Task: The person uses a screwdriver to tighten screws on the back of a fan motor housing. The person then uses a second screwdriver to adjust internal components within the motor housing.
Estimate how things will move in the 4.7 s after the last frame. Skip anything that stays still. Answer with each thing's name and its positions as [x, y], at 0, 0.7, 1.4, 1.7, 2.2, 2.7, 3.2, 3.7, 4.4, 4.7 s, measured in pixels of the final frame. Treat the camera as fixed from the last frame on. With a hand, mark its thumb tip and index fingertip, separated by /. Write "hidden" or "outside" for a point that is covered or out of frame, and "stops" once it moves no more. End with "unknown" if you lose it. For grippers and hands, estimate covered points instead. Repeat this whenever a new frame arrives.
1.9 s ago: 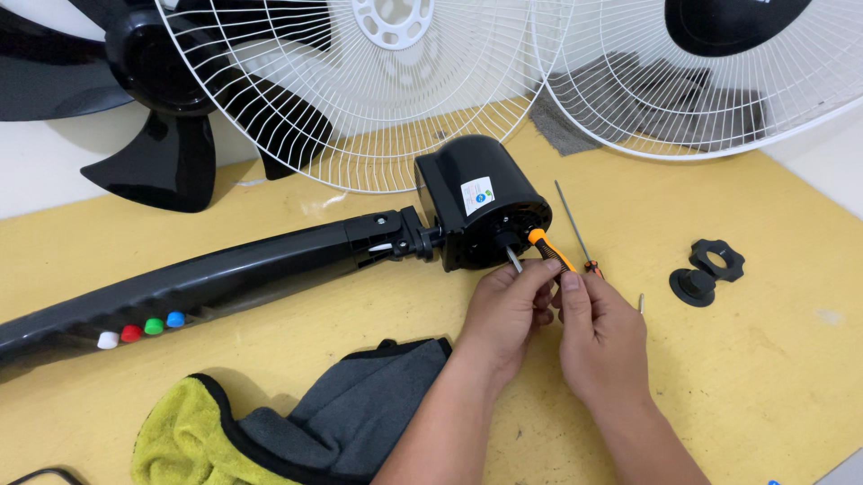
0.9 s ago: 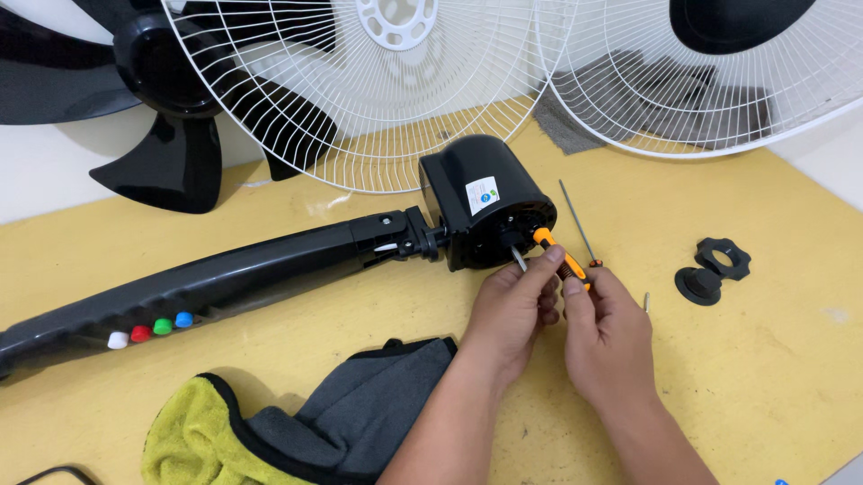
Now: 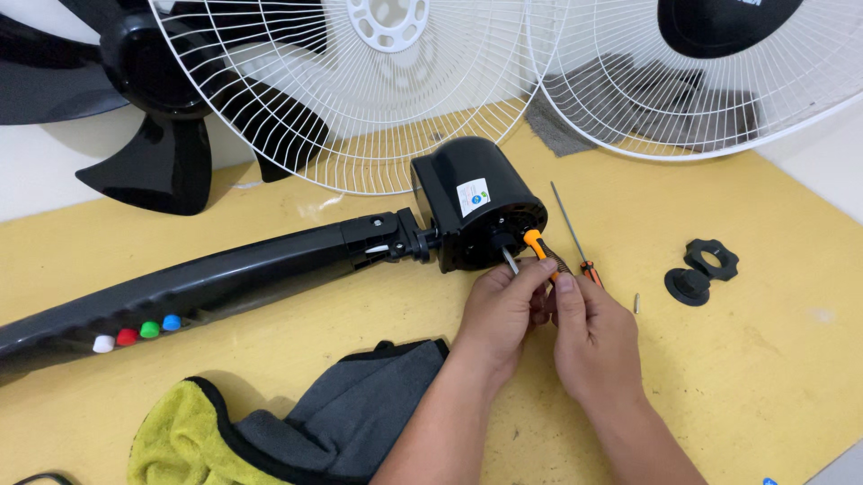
left hand: [549, 260]/[551, 277] [550, 257]/[554, 277] [551, 258]/[553, 275] [552, 259]/[551, 275] [552, 257]/[555, 272] [549, 258]/[551, 278] [553, 260]/[553, 276] [549, 255]/[550, 274] [544, 254]/[545, 276] [527, 255]/[542, 284]
right hand: [562, 278]/[550, 299] [564, 279]/[556, 297] [564, 284]/[559, 292] [563, 280]/[572, 281] [567, 281]/[566, 285] [568, 275]/[560, 292] [565, 279]/[569, 286] [567, 277]/[564, 284] [564, 278]/[562, 298] [549, 272]/[552, 293]

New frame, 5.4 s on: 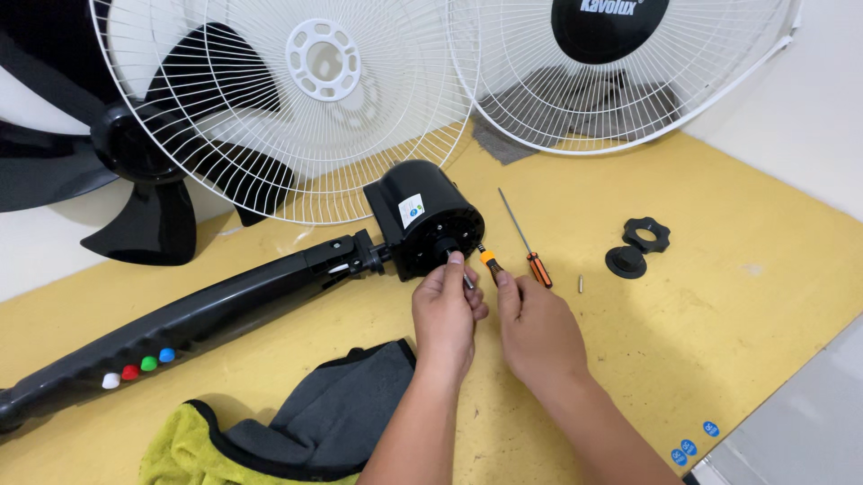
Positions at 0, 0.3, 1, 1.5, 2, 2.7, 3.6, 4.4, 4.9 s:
left hand: [455, 255]/[470, 282] [456, 256]/[469, 283] [460, 258]/[477, 280] [464, 259]/[481, 285] [482, 260]/[488, 279] [487, 262]/[493, 290] [486, 260]/[495, 278] [481, 253]/[497, 265] [486, 254]/[493, 267]
right hand: [503, 276]/[506, 304] [493, 276]/[500, 305] [483, 274]/[500, 306] [485, 270]/[498, 300] [487, 282]/[499, 288] [491, 287]/[502, 308] [490, 285]/[500, 287] [488, 273]/[502, 300] [497, 262]/[498, 293]

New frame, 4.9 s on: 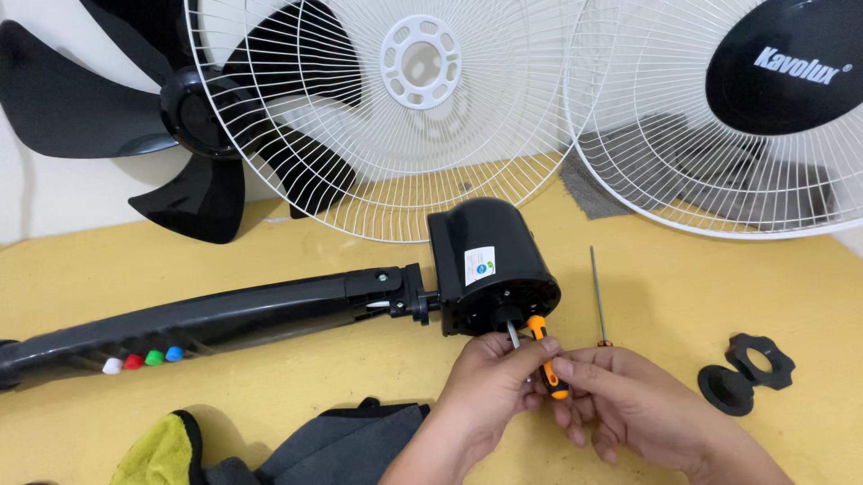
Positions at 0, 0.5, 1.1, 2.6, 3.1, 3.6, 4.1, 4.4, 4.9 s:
long thin screwdriver with red-orange handle: [600, 317] [600, 317] [620, 296] [582, 396] [568, 394] [566, 392] stops
left hand: [547, 341]/[550, 358] [543, 342]/[548, 357] [539, 339]/[535, 366] [520, 336]/[519, 375] stops
right hand: [558, 356]/[547, 390] [554, 358]/[541, 389] [635, 320]/[647, 302] [604, 462]/[593, 407] [577, 438]/[569, 400] [584, 449]/[571, 399] [590, 445]/[575, 390] [586, 445]/[576, 397] [590, 443]/[568, 389]

